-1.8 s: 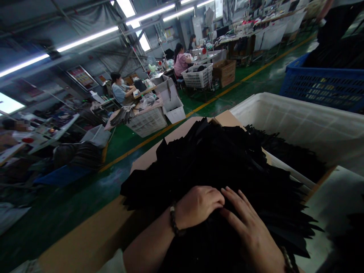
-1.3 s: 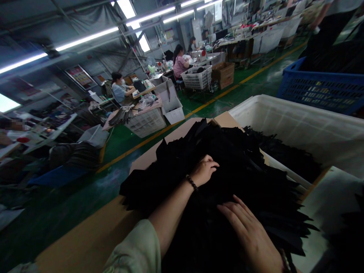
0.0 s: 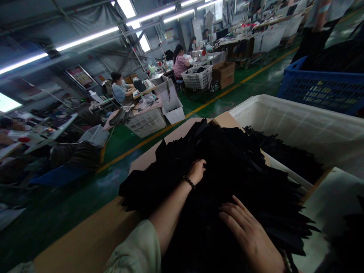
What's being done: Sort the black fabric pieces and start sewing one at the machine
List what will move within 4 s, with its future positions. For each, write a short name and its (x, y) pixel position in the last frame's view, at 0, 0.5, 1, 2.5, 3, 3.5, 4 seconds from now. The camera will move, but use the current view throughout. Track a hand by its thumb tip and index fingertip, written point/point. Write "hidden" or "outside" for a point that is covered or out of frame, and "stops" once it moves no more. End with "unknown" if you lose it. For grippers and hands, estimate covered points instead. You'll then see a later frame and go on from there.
stack of black fabric pieces with white marking: (204, 231) (203, 242) (203, 234) (202, 235) (202, 237) (203, 231) (206, 245)
left hand: (204, 169)/(208, 165) (214, 212)/(215, 218) (208, 169)/(211, 167) (204, 186)/(209, 186) (216, 195)/(218, 200) (219, 171)/(221, 172) (223, 211)/(225, 218)
right hand: (231, 224)/(215, 215) (236, 223)/(217, 203) (235, 229)/(217, 215) (232, 229)/(216, 218) (233, 230)/(218, 219) (234, 230)/(220, 219) (237, 234)/(222, 209)

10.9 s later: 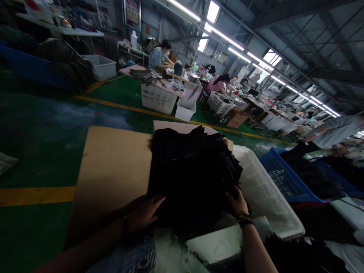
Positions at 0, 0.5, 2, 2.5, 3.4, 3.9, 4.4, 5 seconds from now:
left hand: (153, 217)/(165, 198) (158, 219)/(169, 200) (225, 167)/(221, 157) (226, 166)/(227, 163) (227, 164)/(232, 165) (226, 162)/(229, 159) (231, 163)/(232, 159) (232, 161)/(237, 152)
right hand: (228, 192)/(233, 186) (233, 189)/(240, 184) (226, 173)/(224, 176) (231, 174)/(225, 177) (233, 179)/(230, 174) (236, 181)/(234, 176) (236, 180)/(236, 171) (237, 181)/(234, 176)

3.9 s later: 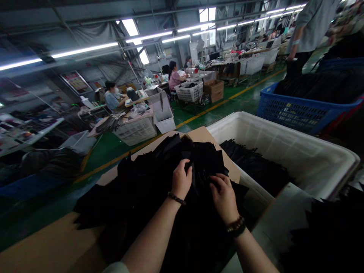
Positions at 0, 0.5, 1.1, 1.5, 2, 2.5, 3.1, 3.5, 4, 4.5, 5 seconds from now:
bundle of black fabric pieces: (195, 212) (194, 212) (194, 211) (194, 212) (192, 210) (193, 211) (193, 209) (189, 206) (186, 207) (179, 208) (176, 214)
left hand: (189, 167)/(191, 161) (193, 166)/(194, 159) (191, 165)/(189, 151) (193, 168)/(197, 163) (194, 163)/(193, 170) (192, 164)/(196, 158) (198, 164)/(196, 164) (183, 161)/(181, 171) (173, 160)/(170, 169) (166, 161)/(164, 171) (178, 155)/(176, 165)
right hand: (212, 184)/(209, 178) (207, 187)/(202, 174) (213, 183)/(211, 175) (211, 176)/(210, 168) (199, 184)/(192, 174) (217, 175)/(215, 168) (201, 184)/(193, 168) (222, 176)/(220, 167) (221, 175)/(219, 167) (197, 183)/(198, 171) (195, 196)/(176, 174)

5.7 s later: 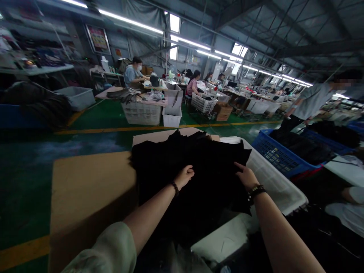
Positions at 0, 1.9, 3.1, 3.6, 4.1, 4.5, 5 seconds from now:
bundle of black fabric pieces: (212, 186) outside (298, 256) stops
thin bundle of black fabric panels: hidden hidden (197, 216) (197, 216) (187, 221) (204, 213) (214, 219)
left hand: (193, 173)/(194, 167) (345, 239)/(340, 205) (185, 253)/(191, 244) (184, 216)/(193, 205) (189, 194)/(197, 190) (205, 187)/(211, 184) (246, 194)/(250, 196)

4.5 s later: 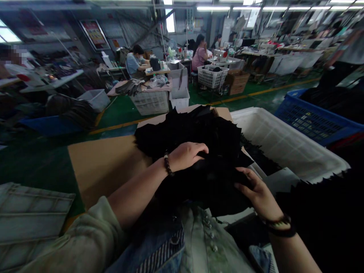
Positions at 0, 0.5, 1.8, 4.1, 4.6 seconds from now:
thin bundle of black fabric panels: (206, 184) (214, 189) outside (295, 211) (295, 211)
left hand: (203, 159)/(209, 155) (241, 160)/(246, 162) outside (165, 166)/(170, 150) (162, 133)/(161, 125)
right hand: (235, 184)/(236, 170) (269, 211)/(269, 185) unknown

